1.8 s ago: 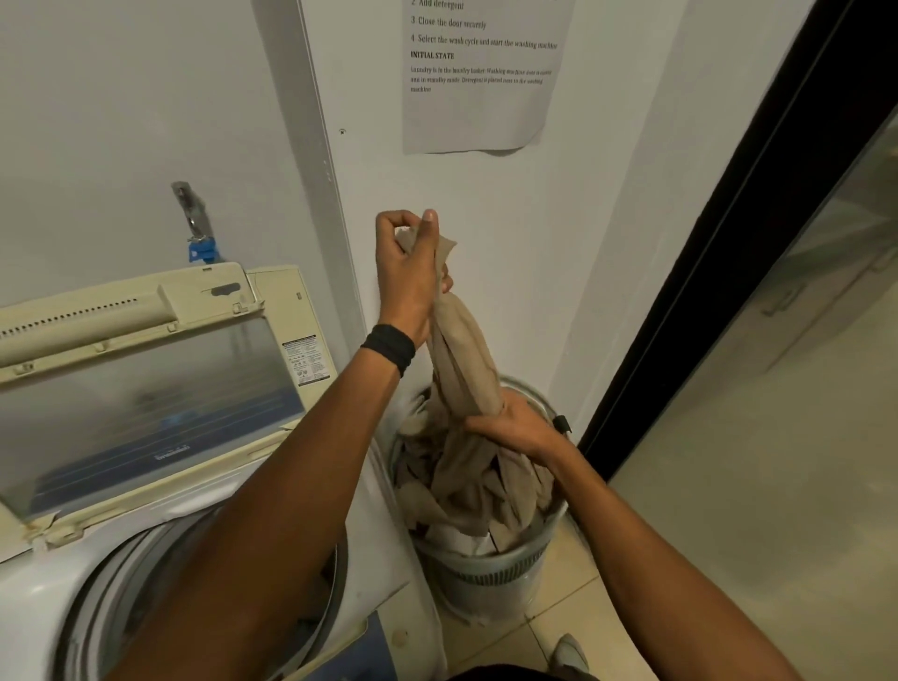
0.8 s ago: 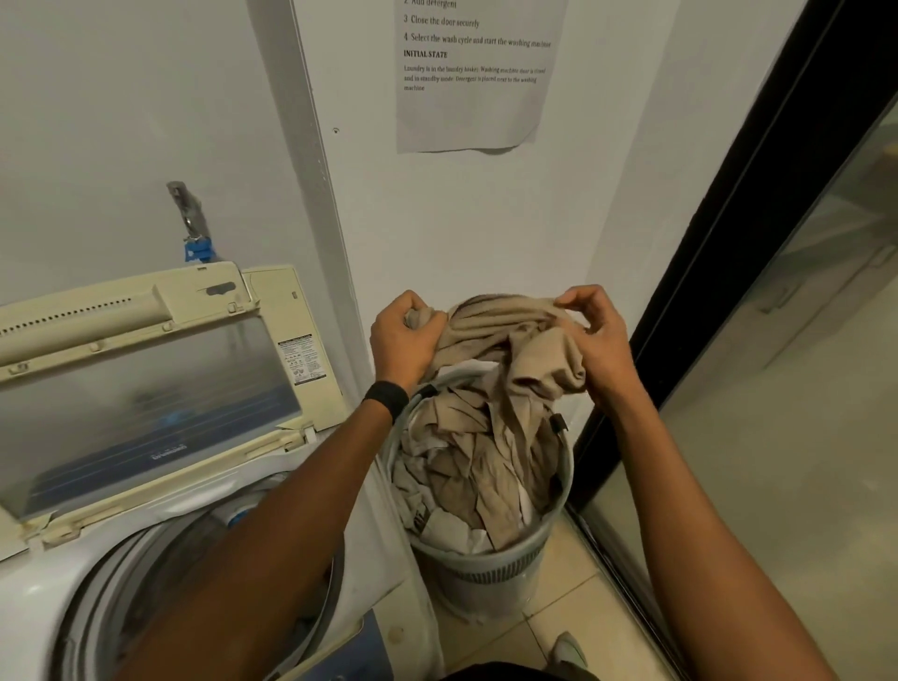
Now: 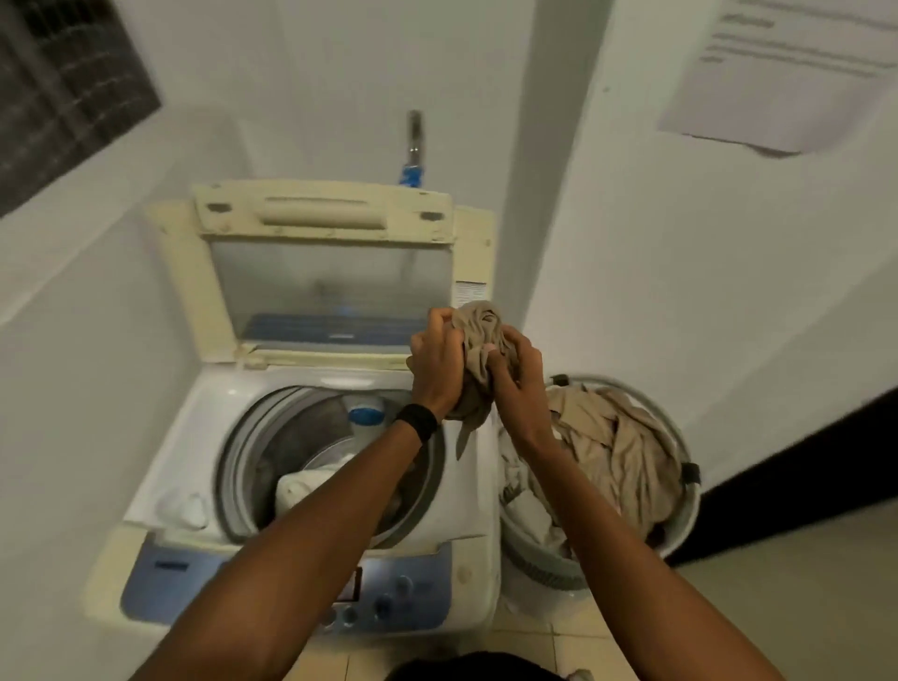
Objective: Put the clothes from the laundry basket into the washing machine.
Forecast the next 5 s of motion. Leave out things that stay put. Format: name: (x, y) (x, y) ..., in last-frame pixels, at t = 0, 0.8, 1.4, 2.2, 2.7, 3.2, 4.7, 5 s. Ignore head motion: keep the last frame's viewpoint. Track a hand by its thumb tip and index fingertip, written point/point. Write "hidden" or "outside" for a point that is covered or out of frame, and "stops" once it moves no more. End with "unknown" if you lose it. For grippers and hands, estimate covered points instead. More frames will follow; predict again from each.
beige cloth: (478, 351) (359, 472) (359, 472) hidden hidden hidden hidden hidden
beige cloth: (617, 452) (617, 452) (608, 427) (679, 413) (683, 413) (681, 429) (747, 457) (731, 434)
left hand: (453, 325)/(462, 323) (368, 400)/(371, 384) (549, 408)/(553, 405) (635, 381)/(650, 368) (608, 420)/(605, 399) (643, 358)/(642, 357) (636, 302)/(633, 328) (634, 291)/(646, 325)
right hand: (489, 349)/(489, 338) (391, 422)/(386, 419) (578, 441)/(572, 436) (636, 400)/(646, 385) (686, 344)/(683, 354) (623, 372)/(661, 309) (612, 347)/(628, 359) (665, 343)/(656, 351)

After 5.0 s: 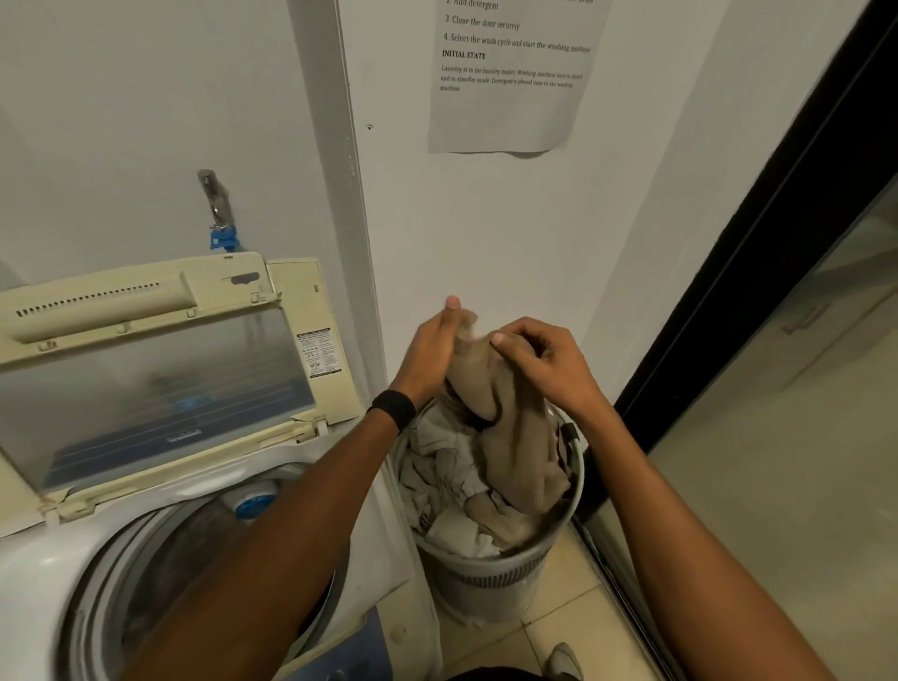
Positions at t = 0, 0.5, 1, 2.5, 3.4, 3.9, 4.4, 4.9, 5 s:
beige cloth: (512, 428) (505, 437) (509, 437) (509, 451) (489, 424) (490, 430) (506, 422) (483, 410) (504, 391)
left hand: (457, 299)/(481, 324) (442, 289)/(448, 318) (469, 302)/(462, 336) (480, 303)/(471, 333) (431, 283)/(438, 311) (466, 291)/(457, 325) (512, 277)/(490, 299) (432, 207)/(421, 235) (449, 232)/(430, 252)
right hand: (497, 336)/(494, 345) (479, 374)/(501, 397) (474, 339)/(492, 366) (478, 344)/(510, 372) (496, 364)/(510, 375) (493, 350)/(493, 348) (501, 309)/(500, 289) (475, 409)/(479, 368) (506, 374)/(519, 337)

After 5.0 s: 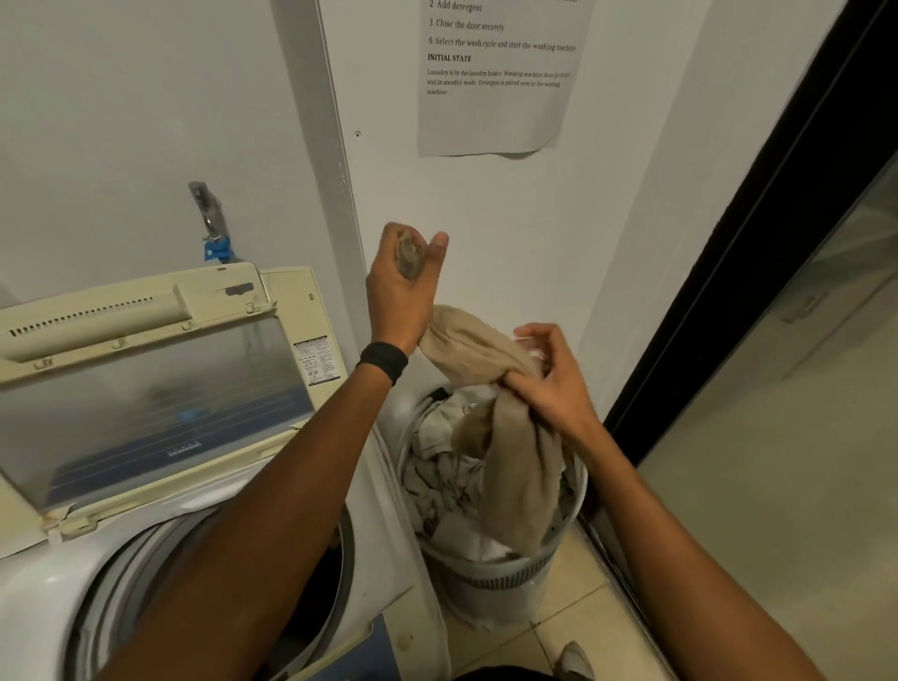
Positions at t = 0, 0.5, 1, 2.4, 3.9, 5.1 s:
beige cloth: (502, 393) (486, 367) (508, 327) (231, 604) stops
large off-white sheet: (446, 484) (446, 484) (446, 484) (446, 484) (473, 435) (498, 439)
left hand: (441, 236)/(422, 257) (469, 271)/(472, 294) (464, 305)/(463, 305) (165, 561)/(150, 510) (457, 436)/(459, 438) (415, 350)/(424, 363)
right hand: (503, 376)/(515, 338) (473, 377)/(492, 316) (530, 301)/(540, 290) (207, 528)/(204, 513) (517, 448)/(513, 437) (585, 380)/(572, 371)

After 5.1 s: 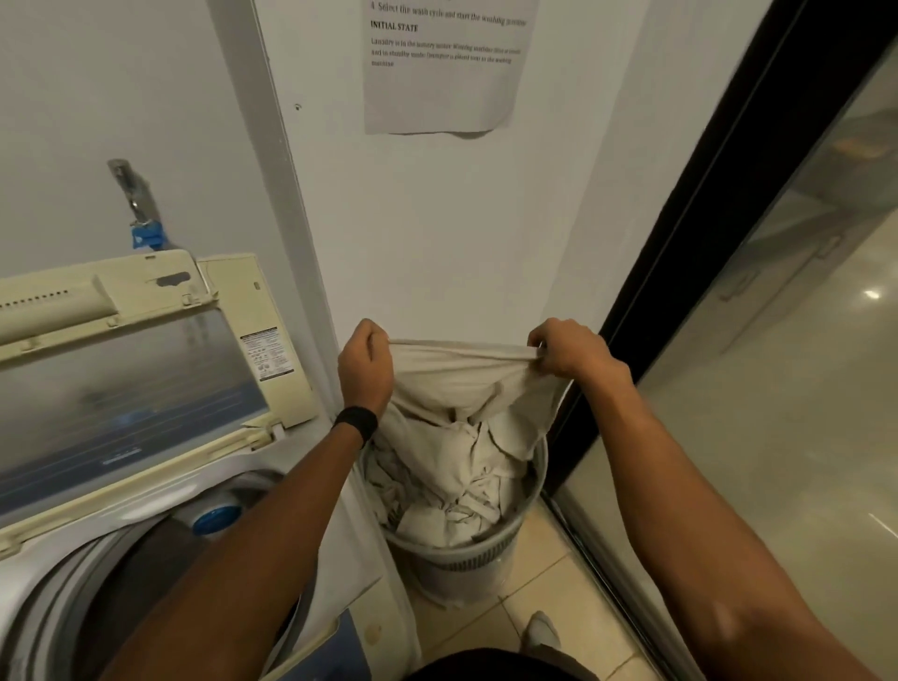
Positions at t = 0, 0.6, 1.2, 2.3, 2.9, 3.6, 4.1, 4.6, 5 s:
large off-white sheet: (456, 428) (460, 432) (451, 427) (447, 474) (451, 439) (445, 414) (447, 419) (453, 392) (463, 373)
left hand: (373, 338)/(382, 351) (448, 368)/(463, 330) (406, 318)/(397, 338) (470, 450)/(477, 439) (445, 354)/(443, 361) (442, 360)/(455, 364) (438, 280)/(425, 290) (444, 292)/(439, 274) (451, 286)/(426, 296)
right hand: (543, 362)/(531, 354) (460, 333)/(477, 337) (498, 397)/(493, 395) (450, 383)/(453, 377) (470, 350)/(464, 340) (472, 286)/(456, 259) (434, 313)/(434, 298) (512, 211)/(485, 222) (552, 212)/(530, 222)

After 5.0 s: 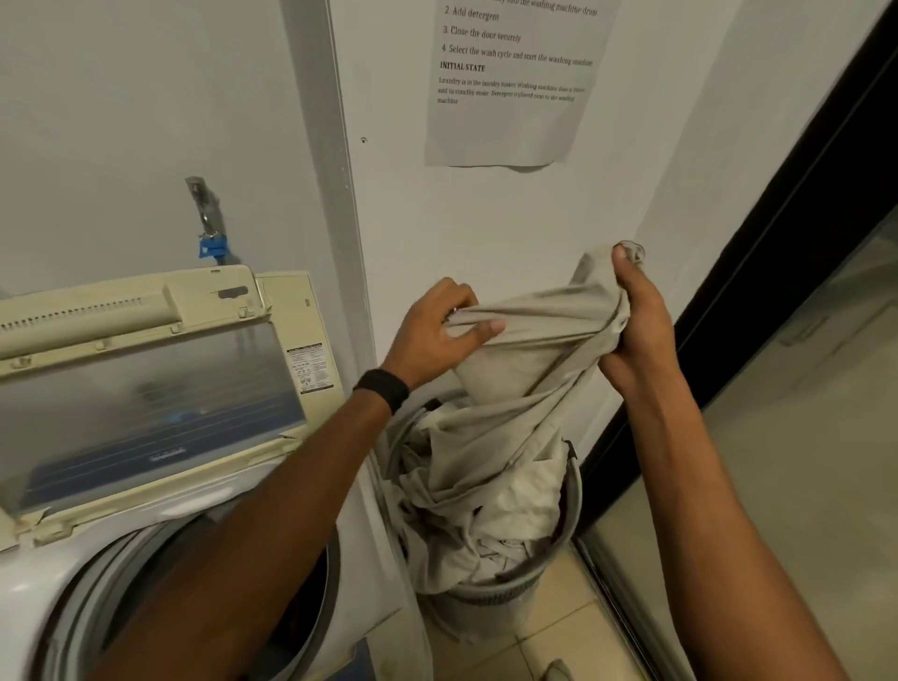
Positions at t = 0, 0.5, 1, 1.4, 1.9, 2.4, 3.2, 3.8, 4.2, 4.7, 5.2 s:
large off-white sheet: (505, 414) (485, 451) (484, 452) (488, 477) (521, 453) (550, 444) (548, 419) (573, 439) (572, 425) (544, 444) (563, 321)
left hand: (497, 320)/(471, 327) (482, 356)/(480, 338) (458, 316)/(460, 332) (475, 325)/(480, 344) (478, 294)/(485, 320) (507, 293)/(506, 331) (471, 288)/(477, 301) (524, 295)/(542, 313) (525, 294)/(524, 318) (484, 281)/(481, 300) (440, 82)/(455, 116)
right hand: (608, 252)/(583, 260) (471, 359)/(475, 318) (488, 336)/(502, 337) (471, 393)/(478, 343) (515, 382)/(521, 387) (529, 346)/(549, 336) (568, 336)/(572, 334) (554, 359)/(549, 330) (595, 314)/(589, 319) (542, 372)/(545, 373) (602, 135)/(597, 166)

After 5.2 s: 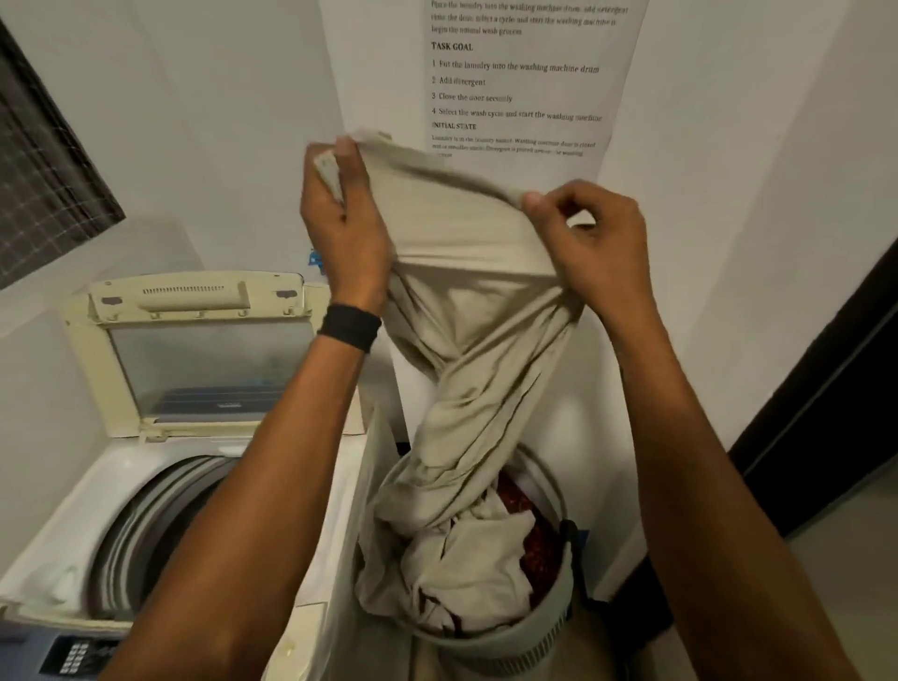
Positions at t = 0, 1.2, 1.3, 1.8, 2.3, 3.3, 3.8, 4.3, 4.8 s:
large off-white sheet: (463, 372) (462, 487) (457, 486) (423, 482) (418, 491) (415, 494) (402, 457) (405, 434) (414, 368)
left hand: (341, 146)/(358, 172) (467, 330)/(471, 328) (477, 339)/(479, 330) (412, 309)/(422, 331) (456, 369)/(452, 352) (448, 362)/(437, 349) (407, 289)/(390, 273) (407, 290)/(393, 276) (370, 263)/(354, 250)
right hand: (529, 193)/(535, 223) (484, 354)/(482, 367) (469, 350)/(471, 366) (487, 458)/(495, 430) (453, 371)/(457, 367) (446, 417)/(460, 379) (454, 415)/(457, 414) (451, 419)/(459, 414) (439, 258)/(447, 224)

